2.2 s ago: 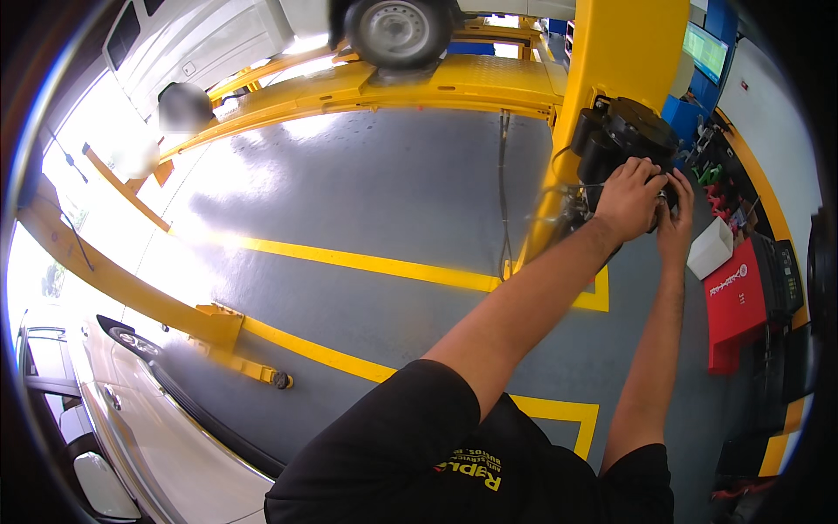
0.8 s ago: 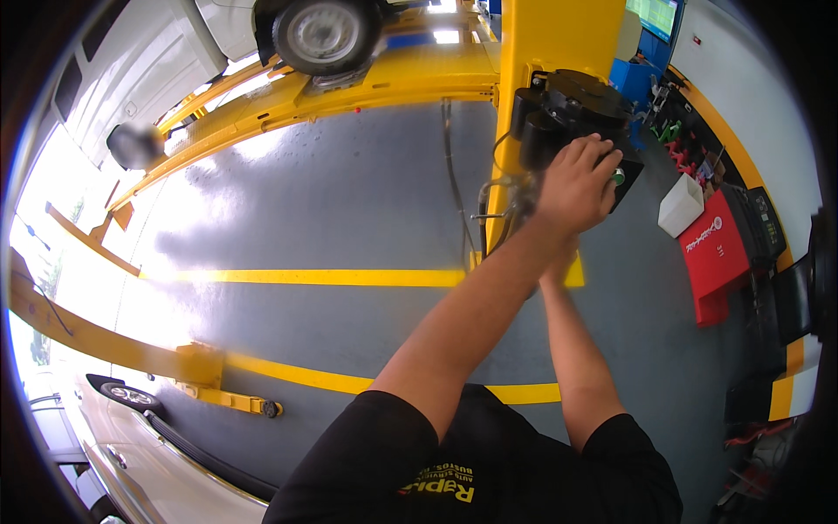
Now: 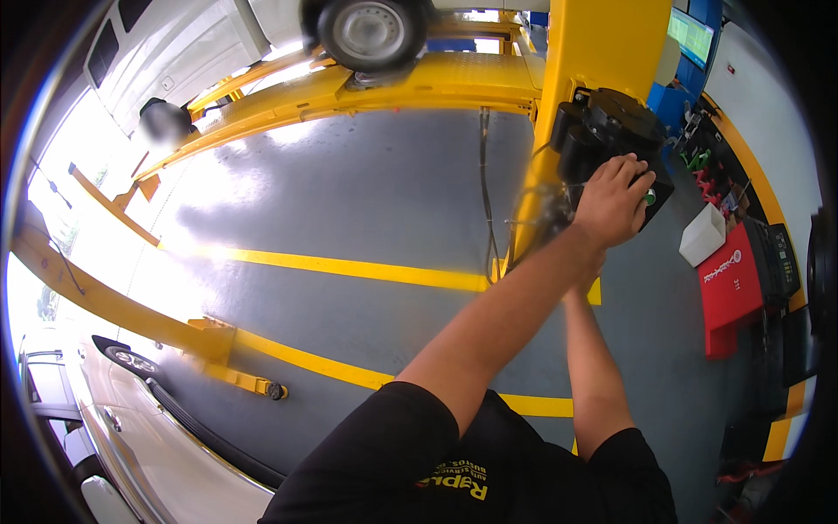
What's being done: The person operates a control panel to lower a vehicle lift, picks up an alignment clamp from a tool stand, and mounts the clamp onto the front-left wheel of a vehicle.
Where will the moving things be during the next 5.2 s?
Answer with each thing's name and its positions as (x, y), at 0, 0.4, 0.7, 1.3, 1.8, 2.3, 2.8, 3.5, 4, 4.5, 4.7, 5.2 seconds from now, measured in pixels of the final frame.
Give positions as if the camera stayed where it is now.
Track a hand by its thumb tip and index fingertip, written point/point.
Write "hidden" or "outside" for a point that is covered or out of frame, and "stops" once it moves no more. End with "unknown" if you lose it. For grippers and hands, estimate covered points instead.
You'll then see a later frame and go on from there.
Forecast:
left hand: (641, 203)/(651, 176) (646, 207)/(659, 182) (630, 200)/(644, 176) (630, 202)/(643, 177) (635, 206)/(645, 178) (643, 224)/(659, 195) (623, 186)/(619, 172) (689, 192)/(685, 188) (618, 214)/(611, 217) (676, 141)/(670, 145) (683, 129)/(676, 130) (687, 127)/(680, 127)
right hand: (565, 244)/(588, 232) (580, 247)/(605, 239) (562, 246)/(590, 231) (561, 246)/(587, 232) (559, 241)/(587, 227) (606, 283)/(624, 267) (785, 306)/(793, 300) (731, 200)/(729, 196) (716, 187)/(716, 185) (700, 119)/(703, 114) (694, 115)/(698, 113) (700, 119)/(697, 113)

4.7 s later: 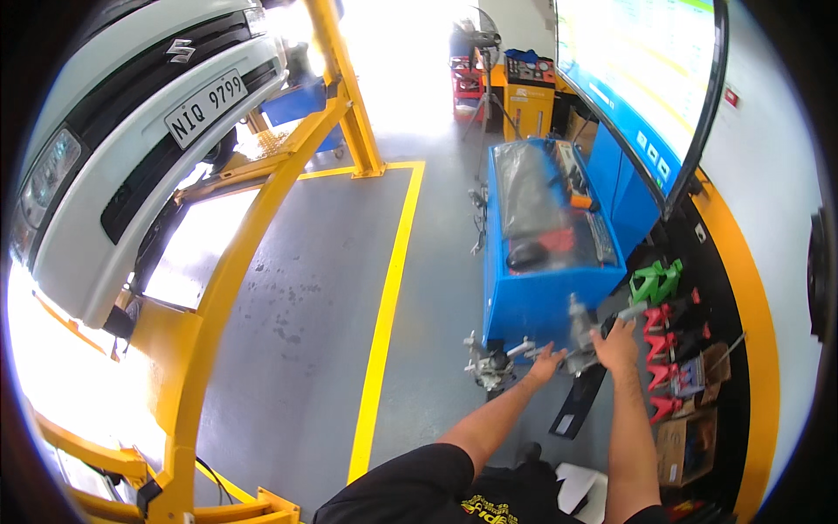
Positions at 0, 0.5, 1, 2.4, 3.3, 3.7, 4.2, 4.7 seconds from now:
silver wheel alignment clamp with black target board: (585, 343) (591, 355) (591, 357) outside hidden hidden (103, 490) (85, 412)
left hand: (567, 356)/(559, 346) (594, 337)/(579, 330) (599, 326)/(591, 319) outside unknown
right hand: (600, 338)/(627, 320) (618, 349)/(616, 327) (624, 323)/(618, 325) outside outside outside (106, 498)/(98, 485) (85, 415)/(84, 411)

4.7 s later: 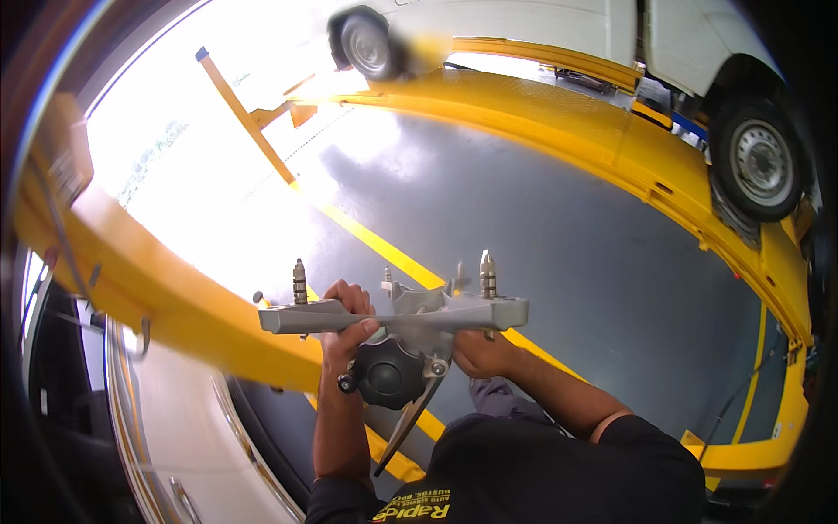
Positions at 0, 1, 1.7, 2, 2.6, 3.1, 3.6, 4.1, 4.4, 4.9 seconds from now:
silver wheel alignment clamp with black target board: (412, 334) (314, 72) (348, 39) (353, 40) (358, 42) (353, 36) (379, 40) (351, 35) stops
left hand: (376, 325)/(346, 314) (296, 68)/(299, 69) (336, 26)/(343, 27) (335, 20)/(342, 22) (338, 34)/(344, 32) (359, 68)/(353, 62) (370, 69)/(359, 63) (366, 62)/(354, 55) stops
right hand: (451, 353)/(444, 333) (324, 82)/(326, 77) (360, 46)/(359, 49) (370, 37)/(369, 40) (364, 33)/(368, 33) (357, 29)/(360, 31) (349, 13)/(354, 10) (340, 6)/(344, 6) (343, 4)/(349, 4) (345, 1)/(355, 2)

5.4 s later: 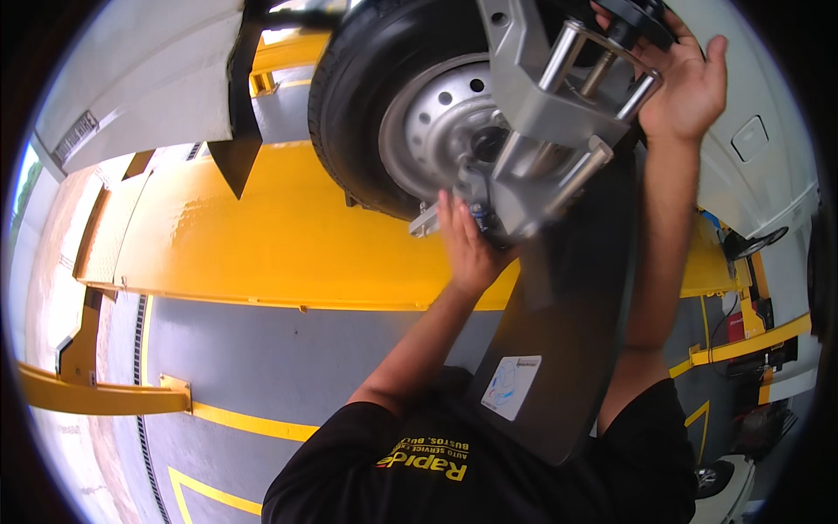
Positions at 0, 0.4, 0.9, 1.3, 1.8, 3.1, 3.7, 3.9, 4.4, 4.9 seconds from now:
silver wheel alignment clamp with black target board: (557, 155) (537, 153) (524, 143) (528, 156) (537, 162) (527, 172) (543, 180) stops
left hand: (514, 232)/(467, 205) (493, 226)/(451, 204) (467, 219)/(446, 203) (480, 235)/(449, 200) (488, 236)/(460, 198) (494, 240)/(457, 197) (503, 245)/(462, 194) (503, 241)/(461, 198) (505, 240)/(463, 190) (501, 238)/(462, 189)
right hand: (718, 46)/(670, 19) (702, 28)/(658, 14) (682, 29)/(645, 17) (681, 30)/(641, 18) (697, 47)/(644, 22) (699, 53)/(655, 43) (701, 60)/(641, 30) (704, 65)/(651, 38) (701, 58)/(652, 38) (704, 61)/(648, 31)

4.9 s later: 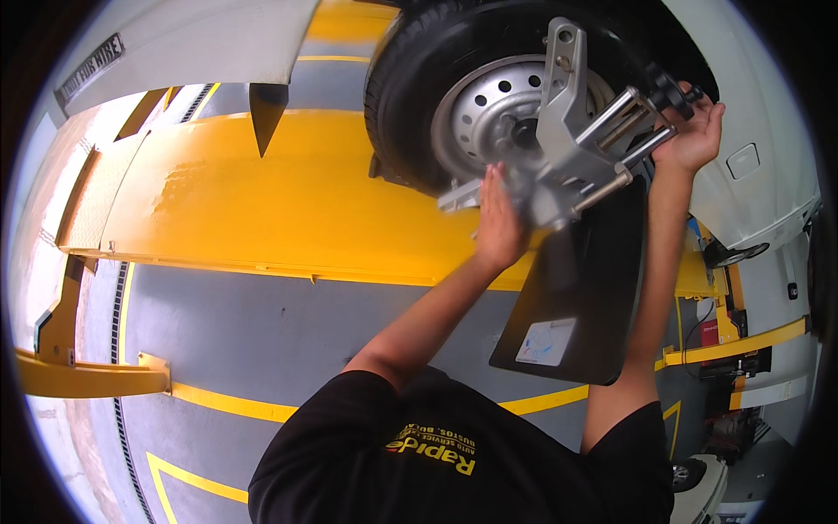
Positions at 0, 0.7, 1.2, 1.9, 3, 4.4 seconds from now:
left hand: (526, 223)/(503, 173) (525, 224)/(505, 174) (524, 225)/(505, 171) (523, 222)/(495, 168) (529, 226)/(501, 170) (535, 239)/(505, 174)
right hand: (724, 106)/(684, 73) (727, 114)/(686, 77) (721, 108)/(687, 83) (720, 105)/(683, 81) (730, 122)/(692, 87) (716, 125)/(695, 92)

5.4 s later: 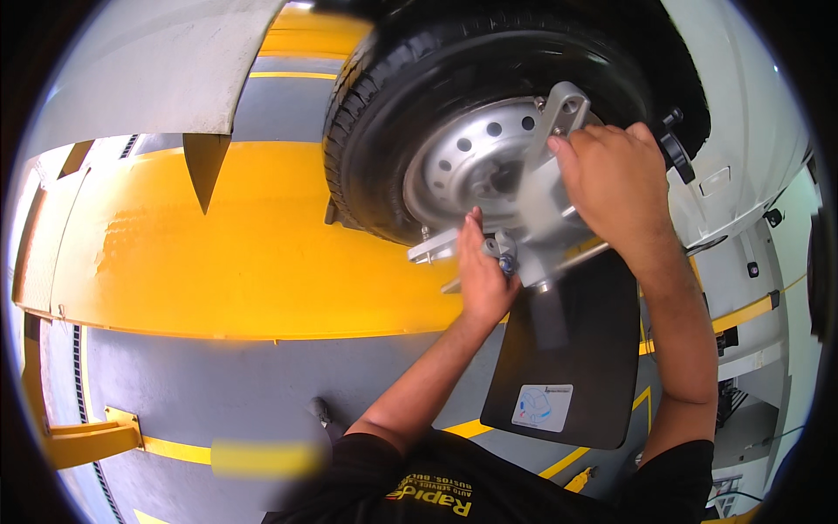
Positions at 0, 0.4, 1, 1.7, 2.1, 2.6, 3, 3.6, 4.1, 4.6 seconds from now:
silver wheel alignment clamp with black target board: (553, 223) (549, 221) (546, 226) (538, 234) (533, 231) (536, 230) (558, 235) (552, 229) stops
left hand: (506, 267)/(472, 216) (507, 266)/(473, 215) (510, 272)/(475, 215) (511, 262)/(483, 218) (504, 259)/(487, 216) (511, 260)/(495, 220) (508, 258)/(478, 215) unknown
right hand: (560, 143)/(580, 157) (565, 148)/(576, 148) (572, 154)/(574, 153) (655, 203)/(647, 203) (624, 179)/(610, 185) (627, 177)/(619, 183) (688, 126)/(671, 99) (669, 147)/(672, 118) (678, 150)/(662, 113) (686, 166)/(668, 135)

